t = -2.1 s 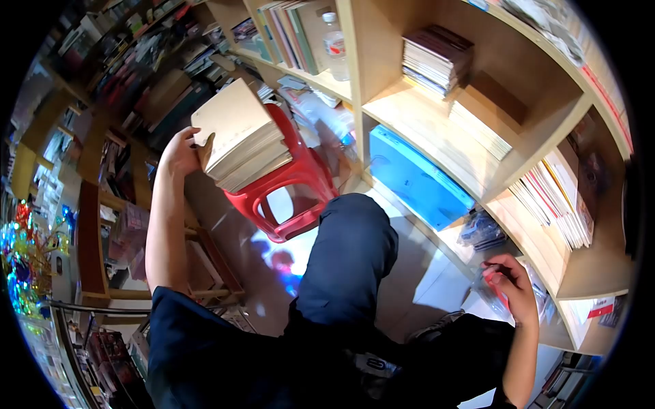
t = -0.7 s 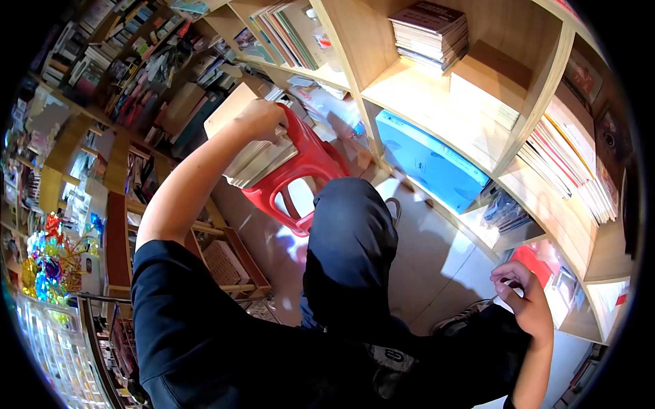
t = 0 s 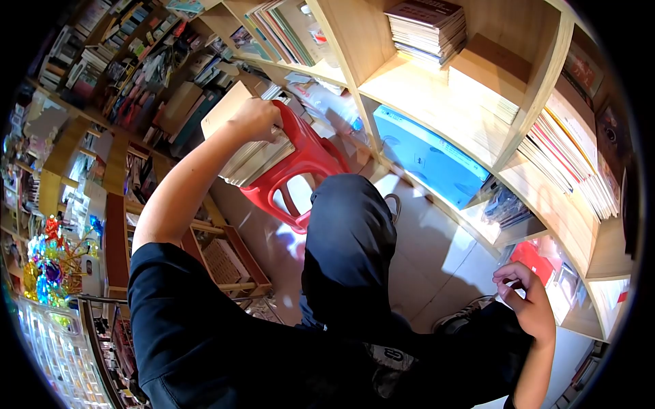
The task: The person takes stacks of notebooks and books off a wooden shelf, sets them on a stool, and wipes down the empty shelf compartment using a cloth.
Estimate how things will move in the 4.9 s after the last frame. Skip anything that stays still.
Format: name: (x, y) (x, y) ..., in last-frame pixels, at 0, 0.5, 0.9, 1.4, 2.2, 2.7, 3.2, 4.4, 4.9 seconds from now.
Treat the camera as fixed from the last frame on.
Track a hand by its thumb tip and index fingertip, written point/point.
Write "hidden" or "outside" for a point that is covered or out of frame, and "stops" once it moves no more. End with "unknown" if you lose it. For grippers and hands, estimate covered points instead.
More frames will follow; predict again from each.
large stack of kraft notebooks: (246, 139) (246, 138) (242, 133) (236, 132) (236, 130) (234, 130) (237, 130) (241, 132) (243, 132)
left hand: (272, 143)/(278, 128) (275, 142)/(273, 133) (208, 157)/(191, 148) (247, 166)/(227, 158) (244, 165)/(225, 153) (244, 164)/(224, 155) (251, 169)/(225, 156) (254, 170)/(245, 168) (253, 172)/(243, 168)
right hand: (502, 289)/(500, 280) (502, 293)/(501, 283) (461, 253)/(464, 241) (259, 106)/(261, 110) (251, 105)/(250, 115) (250, 99)/(246, 112) (253, 100)/(250, 112) (266, 109)/(264, 118) (268, 110)/(266, 123)

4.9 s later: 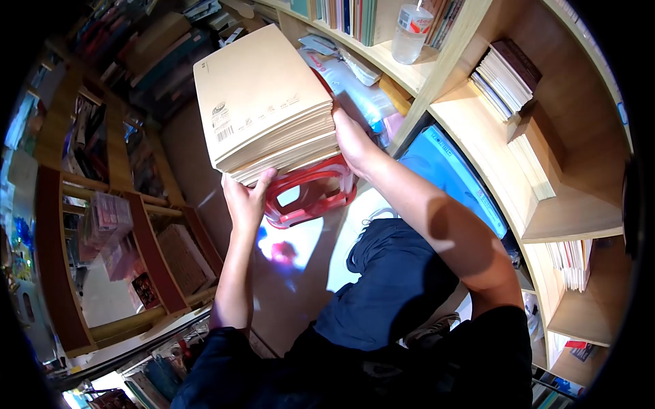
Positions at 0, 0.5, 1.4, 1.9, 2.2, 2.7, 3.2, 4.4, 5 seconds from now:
left hand: (268, 169)/(249, 157) (238, 165)/(188, 143) (525, 124)/(505, 130) (541, 138)/(524, 146) (548, 129)/(530, 143) (544, 113)/(530, 131) (544, 120)/(541, 135) (547, 151)/(534, 148) (543, 150)/(531, 148)
right hand: (335, 92)/(307, 104) (419, 184)/(403, 182) (456, 334)/(461, 321) (453, 349)/(460, 332) (453, 338)/(459, 325) (455, 334)/(459, 317) (459, 328)/(462, 318) stops

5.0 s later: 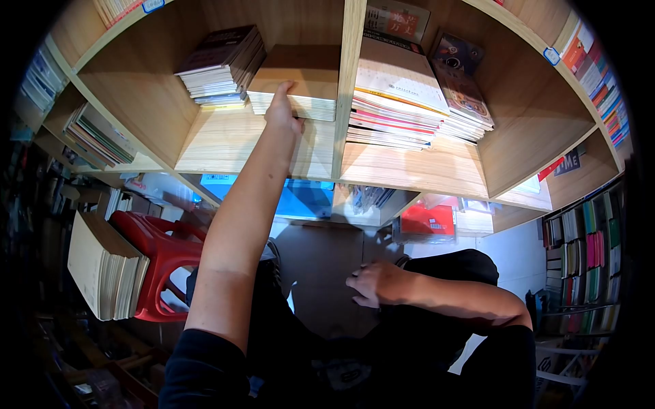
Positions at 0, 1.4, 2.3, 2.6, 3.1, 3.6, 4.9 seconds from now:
small stack of kraft notebooks with white spines: (296, 83) (292, 81) (292, 81) (292, 81) (277, 100) (246, 197) (222, 216)
left hand: (292, 82)/(292, 89) (288, 81)/(292, 84) (281, 76)/(289, 75) (286, 80)/(292, 81) (272, 92)/(282, 89) (213, 238)/(223, 216) (124, 267)/(182, 244)
right hand: (357, 299)/(358, 286) (360, 300)/(360, 286) (362, 300)/(363, 285) (362, 300)/(363, 286) (342, 281)/(344, 265) (316, 224)/(293, 227) (257, 237)/(252, 194)

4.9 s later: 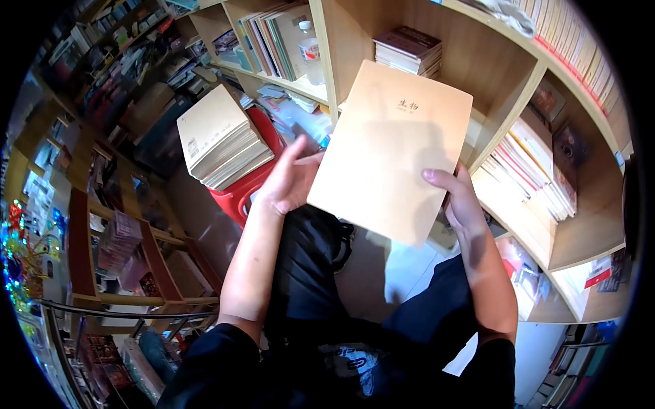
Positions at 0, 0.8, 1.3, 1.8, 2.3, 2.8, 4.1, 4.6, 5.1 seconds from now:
small stack of kraft notebooks with white spines: (392, 151) (378, 141) (315, 168) (255, 173) (180, 106) (201, 107) (208, 119) stops
left hand: (302, 130)/(347, 152) (316, 163)/(345, 157) (193, 181)/(260, 149) (208, 191)/(224, 171) (149, 116)/(162, 109) (171, 106)/(182, 105) (180, 126)/(185, 127) (373, 90)/(370, 85) (386, 80)/(375, 72)
right hand: (427, 172)/(425, 149) (354, 107)/(324, 104) (375, 133)/(356, 128) (282, 120)/(282, 128) (419, 177)/(407, 170) (462, 204)/(448, 200) (478, 245)/(465, 229) (477, 258)/(466, 242) (465, 260)/(461, 246)

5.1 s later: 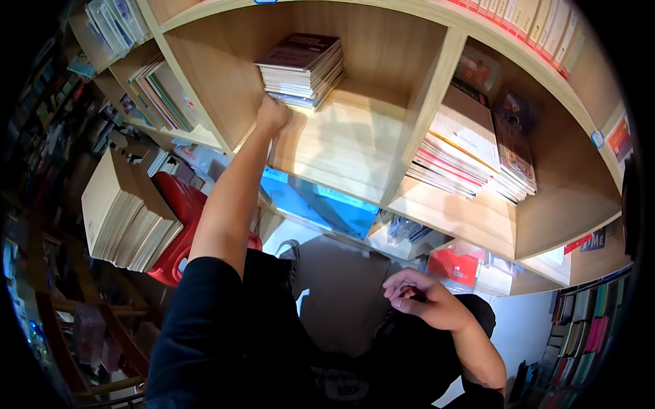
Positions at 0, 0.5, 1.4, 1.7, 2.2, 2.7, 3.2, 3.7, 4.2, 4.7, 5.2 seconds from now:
stack of notebooks with red and white cover: (301, 70) (300, 72) (303, 77) (302, 78) (303, 78) (305, 73) (304, 75) (307, 77) (309, 74) (307, 78) (301, 108)
left hand: (280, 103)/(269, 97) (289, 104)/(267, 97) (281, 109)/(279, 112) (288, 113)/(282, 113) (296, 114)/(290, 120) (293, 107)/(285, 113) (289, 103)/(285, 106) (273, 97)/(275, 103) (273, 80)/(279, 98) (273, 81)/(279, 105) (259, 120)/(272, 157)
right hand: (396, 304)/(389, 289) (389, 293)/(386, 277) (372, 278)/(370, 266) (370, 277)/(369, 267) (369, 277)/(369, 268) (372, 274)/(374, 268) (329, 150)/(339, 141) (343, 81)/(343, 108) (339, 87)/(332, 104) (335, 94)/(329, 104) (339, 135)/(329, 142)

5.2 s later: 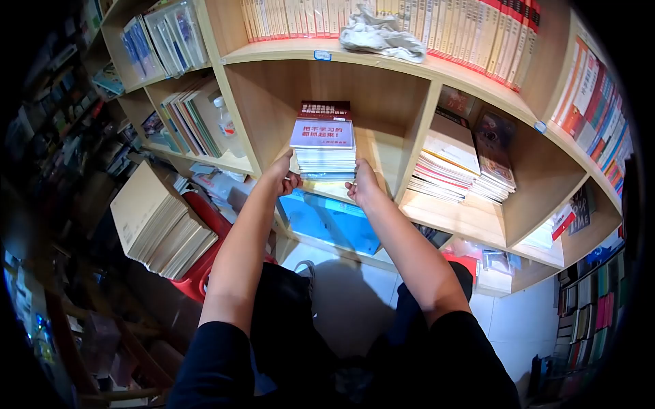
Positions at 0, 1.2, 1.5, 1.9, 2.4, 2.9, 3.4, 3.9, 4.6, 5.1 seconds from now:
stack of notebooks with red and white cover: (324, 138) (326, 159) (326, 159) (328, 171) (330, 177) (331, 180) (328, 179) (326, 190) (340, 282) (342, 285)
left hand: (290, 148)/(301, 178) (294, 145)/(313, 165) (295, 147)/(312, 166) (295, 161)/(314, 179) (294, 168)/(312, 187) (293, 167)/(313, 187) (292, 161)/(308, 175) (293, 177)/(310, 189) (311, 276)/(330, 284) (325, 277)/(337, 286)
right hand: (356, 159)/(348, 165) (365, 155)/(353, 175) (360, 158)/(351, 171) (367, 174)/(356, 189) (371, 170)/(352, 190) (370, 163)/(353, 177) (361, 171)/(347, 187) (357, 193)/(357, 204) (364, 279)/(360, 284) (361, 284)/(358, 290)

